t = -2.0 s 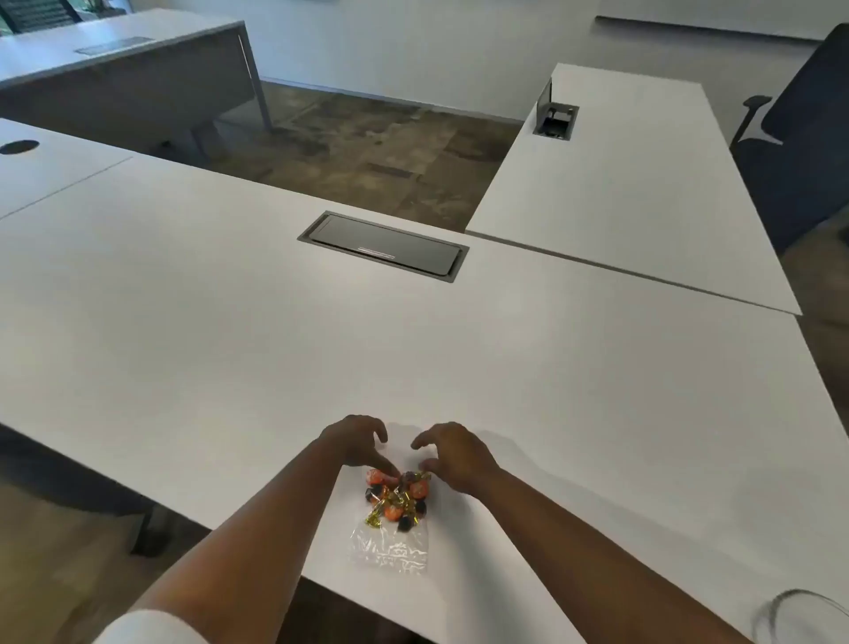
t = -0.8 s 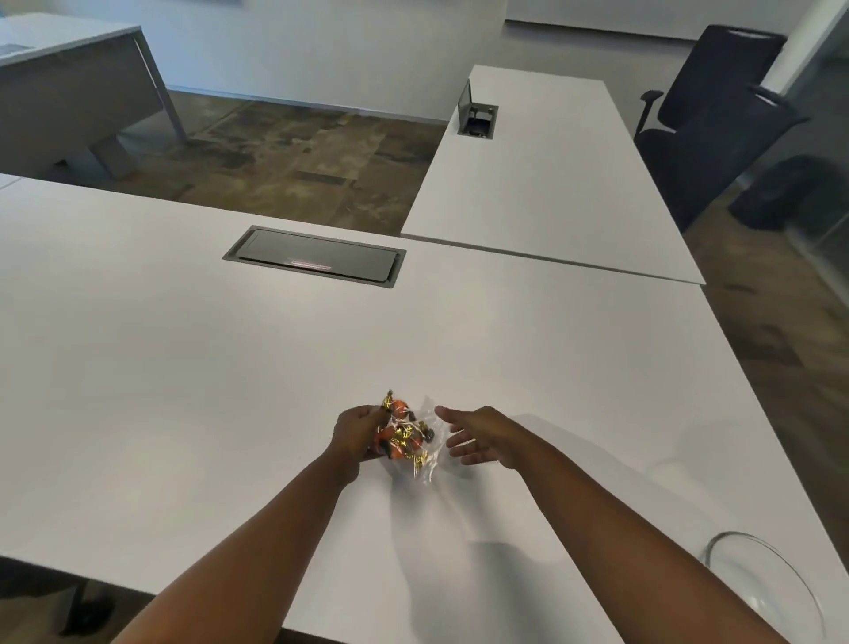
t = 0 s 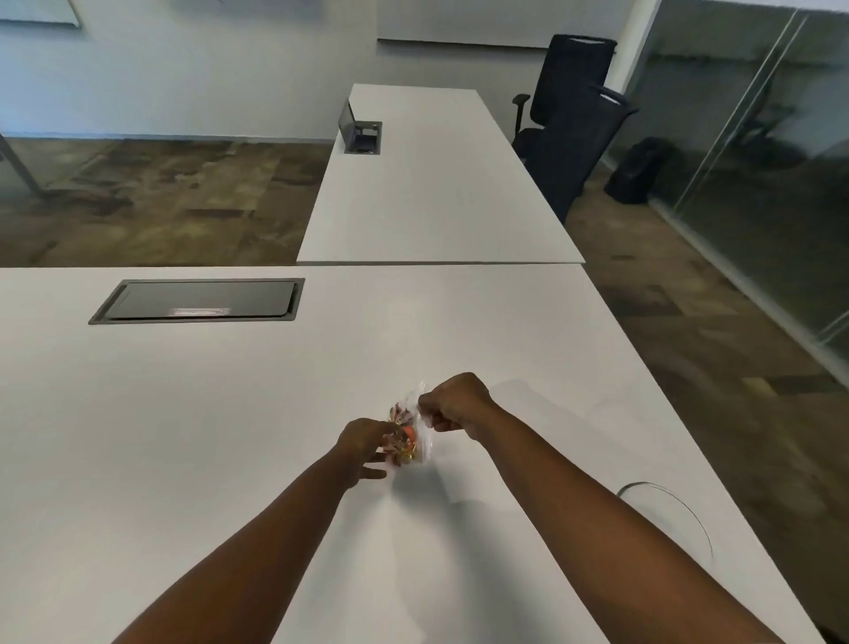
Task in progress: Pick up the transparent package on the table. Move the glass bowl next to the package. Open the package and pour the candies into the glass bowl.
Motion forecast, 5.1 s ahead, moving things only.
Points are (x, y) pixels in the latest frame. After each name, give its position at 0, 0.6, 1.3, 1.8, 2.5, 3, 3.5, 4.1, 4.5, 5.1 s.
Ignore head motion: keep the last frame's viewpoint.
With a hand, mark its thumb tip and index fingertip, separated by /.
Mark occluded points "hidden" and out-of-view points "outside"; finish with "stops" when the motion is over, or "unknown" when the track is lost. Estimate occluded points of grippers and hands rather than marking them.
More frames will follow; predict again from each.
transparent zip bag: (410, 430) (445, 420) (453, 424) (457, 429) (412, 415) (403, 409) (419, 402) (431, 401) (441, 403) (448, 395)
clear glass bowl: (661, 530) (661, 530) (661, 530) (646, 532) (486, 464) (471, 459) stops
bunch of orange and gold wrapped candies: (402, 437) (441, 429) (442, 433) (444, 438) (401, 426) (391, 423) (408, 412) (429, 415) (439, 418) (448, 416)
left hand: (396, 427)/(395, 435) (448, 392)/(450, 393) (448, 403)/(447, 404) (453, 402)/(452, 405) (407, 383)/(405, 387) (398, 377)/(396, 380) (419, 364)/(419, 365) (417, 342)/(397, 371) (442, 360)/(436, 385) (434, 360)/(442, 378)
right hand: (426, 414)/(427, 416) (455, 403)/(452, 402) (645, 486)/(615, 476) (619, 494)/(612, 493) (507, 453)/(504, 453) (498, 458)/(492, 458) (436, 377)/(430, 373) (431, 378)/(433, 373) (432, 384)/(437, 379) (443, 375)/(447, 373)

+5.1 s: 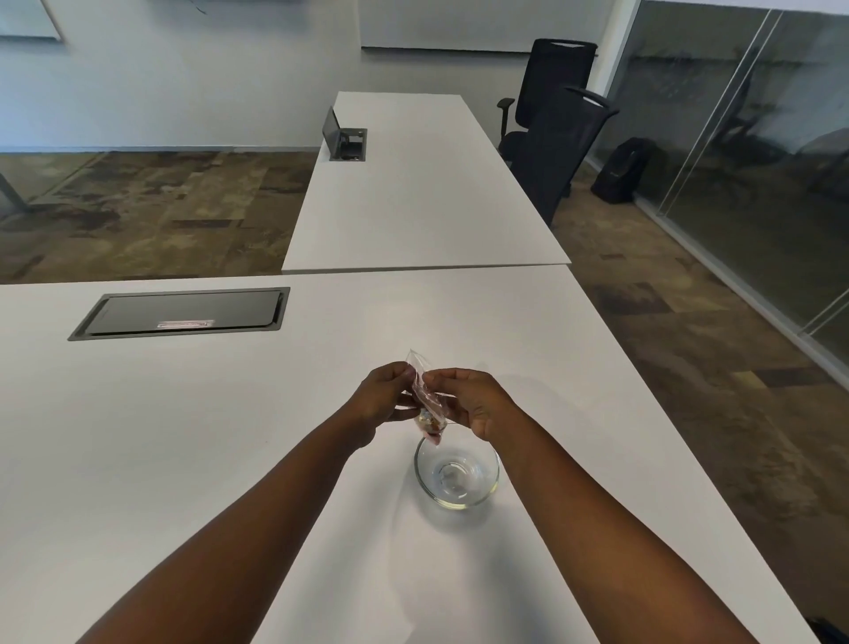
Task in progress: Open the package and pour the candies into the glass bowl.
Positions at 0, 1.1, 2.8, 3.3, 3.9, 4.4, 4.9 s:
transparent zip bag: (428, 402) (426, 395) (462, 421) (458, 418) (453, 419) (448, 425) (444, 400)
bunch of orange and gold wrapped candies: (430, 424) (423, 411) (467, 435) (456, 454) (453, 477) stops
left hand: (414, 367)/(422, 386) (410, 370)/(413, 380) (434, 435)/(433, 430) (427, 434)/(429, 435) (430, 435)/(428, 436) (429, 450)/(429, 434) (423, 420)/(433, 421)
right hand: (423, 382)/(427, 380) (449, 353)/(446, 369) (465, 432)/(467, 410) (470, 439)/(473, 415) (467, 428)/(465, 411) (461, 420)/(456, 414) (449, 405)/(451, 373)

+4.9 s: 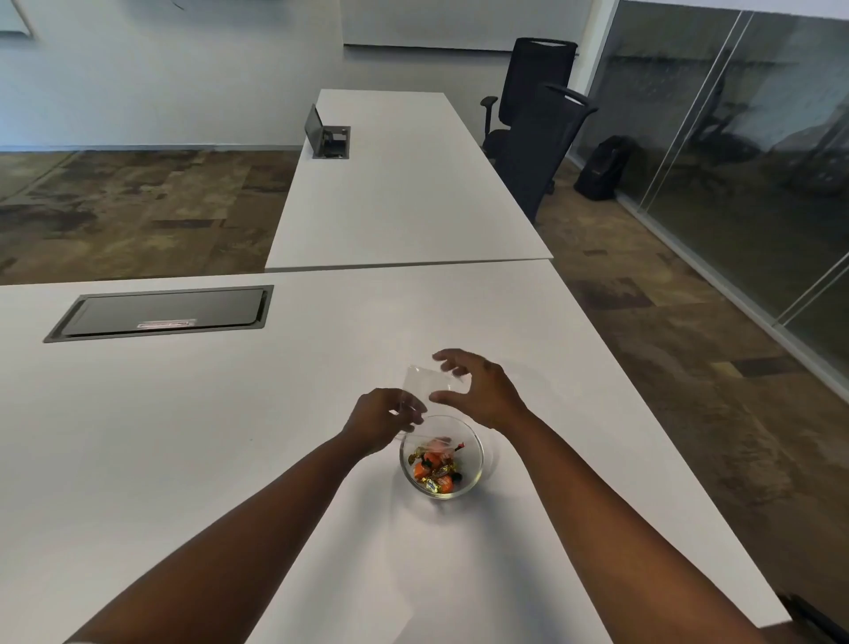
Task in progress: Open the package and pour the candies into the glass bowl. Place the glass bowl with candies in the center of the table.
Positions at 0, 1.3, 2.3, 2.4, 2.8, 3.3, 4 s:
transparent zip bag: (430, 393) (374, 505) (374, 505) (374, 505) (374, 505) hidden hidden
clear glass bowl: (442, 457) (440, 456) (427, 388) (427, 374) (434, 338) (434, 329) (429, 330)
bunch of orange and gold wrapped candies: (435, 466) (434, 465) (422, 393) (423, 380) (430, 342) (430, 331) (427, 332)
left hand: (408, 412)/(418, 413) (332, 477)/(321, 481) (398, 375)/(409, 386) (397, 365)/(409, 375) (407, 337)/(414, 342) (407, 325)/(411, 332) (401, 330)/(408, 334)
right hand: (432, 396)/(434, 365) (464, 448)/(471, 436) (460, 374)/(448, 377) (459, 363)/(449, 366) (460, 339)/(454, 338) (460, 334)/(452, 330) (457, 329)/(449, 330)

